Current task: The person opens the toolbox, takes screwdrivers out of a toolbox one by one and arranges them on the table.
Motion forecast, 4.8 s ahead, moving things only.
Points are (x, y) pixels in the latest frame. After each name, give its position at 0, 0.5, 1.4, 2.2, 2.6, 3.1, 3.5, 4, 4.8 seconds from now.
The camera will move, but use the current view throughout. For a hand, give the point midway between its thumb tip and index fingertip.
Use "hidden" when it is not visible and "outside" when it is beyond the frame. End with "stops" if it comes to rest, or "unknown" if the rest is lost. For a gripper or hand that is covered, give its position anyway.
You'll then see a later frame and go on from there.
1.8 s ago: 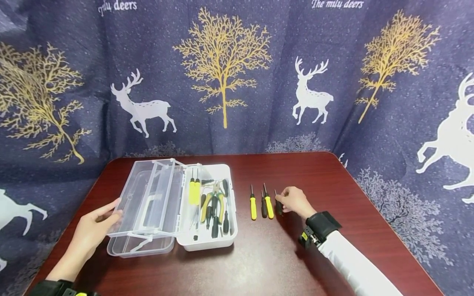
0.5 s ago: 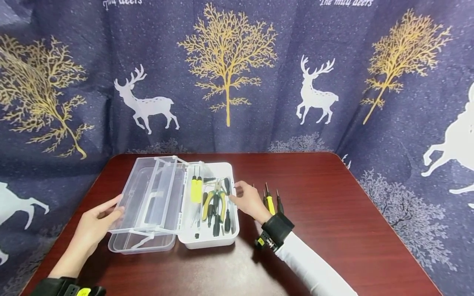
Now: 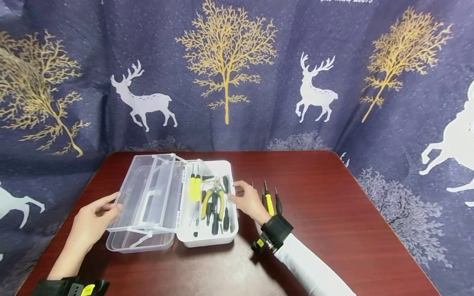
yellow-handled screwdriver: (198, 183) (198, 183) (198, 183) (198, 183) (198, 183) (198, 183) (198, 183) (192, 192) (191, 191)
right hand: (229, 191) (229, 191) (190, 185) (186, 185) (187, 182) (187, 183) (187, 184) (189, 185) (192, 186)

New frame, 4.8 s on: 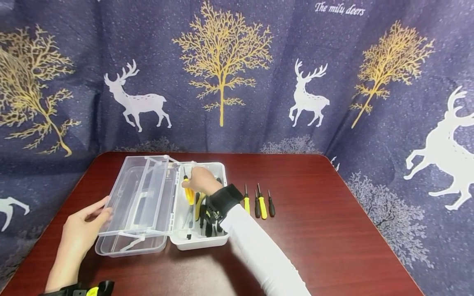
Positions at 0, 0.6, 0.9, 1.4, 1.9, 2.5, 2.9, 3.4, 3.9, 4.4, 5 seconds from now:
yellow-handled screwdriver: (193, 193) (192, 193) (193, 193) (194, 191) (196, 187) (209, 185) (221, 184) (237, 186) (252, 187) (265, 186) (277, 186)
right hand: (186, 188) (189, 186) (191, 187) (193, 189) (194, 192) (208, 189) (220, 189) (237, 191) (251, 192) (265, 191) (277, 190)

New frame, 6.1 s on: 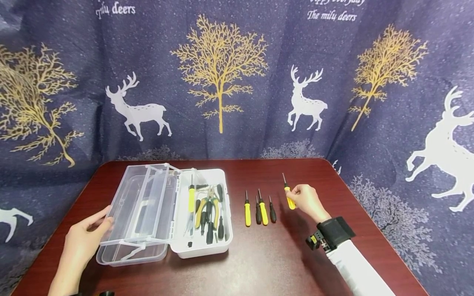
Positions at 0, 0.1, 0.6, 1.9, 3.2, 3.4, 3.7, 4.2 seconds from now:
yellow-handled screwdriver: (288, 192) (288, 193) (285, 198) (281, 208) stops
right hand: (290, 197) (289, 198) (286, 203) (283, 213) stops

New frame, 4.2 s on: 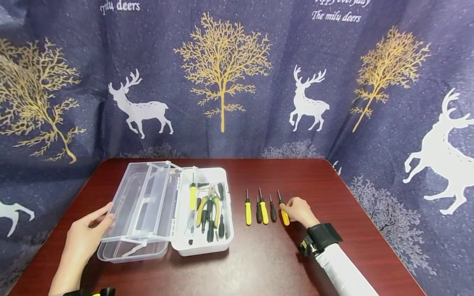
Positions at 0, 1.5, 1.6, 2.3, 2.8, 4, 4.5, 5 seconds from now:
yellow-handled screwdriver: (193, 192) (193, 192) (193, 192) (193, 192) hidden (172, 199) stops
right hand: (284, 212) (217, 184) (212, 184) (186, 197) (180, 198) (180, 203) (181, 204) (177, 207)

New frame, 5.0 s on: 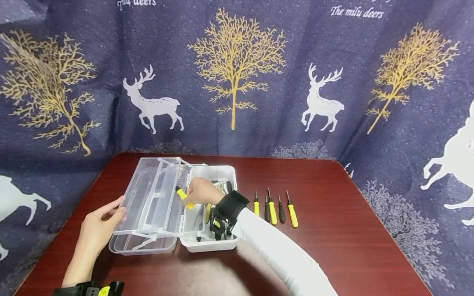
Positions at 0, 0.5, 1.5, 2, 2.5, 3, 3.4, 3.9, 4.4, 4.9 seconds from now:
yellow-handled screwdriver: (184, 197) (183, 192) (197, 194) (209, 190) (226, 184) (240, 183) (253, 183) (266, 183) (281, 182) (294, 182)
right hand: (187, 204) (183, 201) (198, 202) (212, 198) (226, 191) (241, 190) (253, 190) (267, 190) (281, 190) (294, 189)

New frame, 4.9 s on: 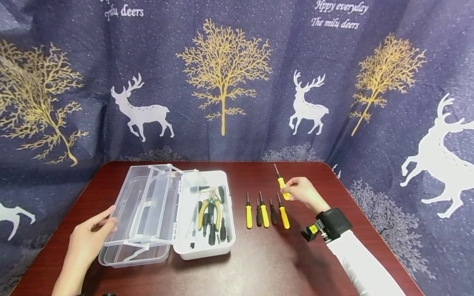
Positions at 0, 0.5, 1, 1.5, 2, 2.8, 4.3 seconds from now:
yellow-handled screwdriver: (282, 183) (294, 183) (306, 187) (304, 191) (298, 205) (293, 212) (293, 211)
right hand: (283, 191) (295, 191) (307, 195) (306, 199) (301, 214) (296, 222) (304, 200)

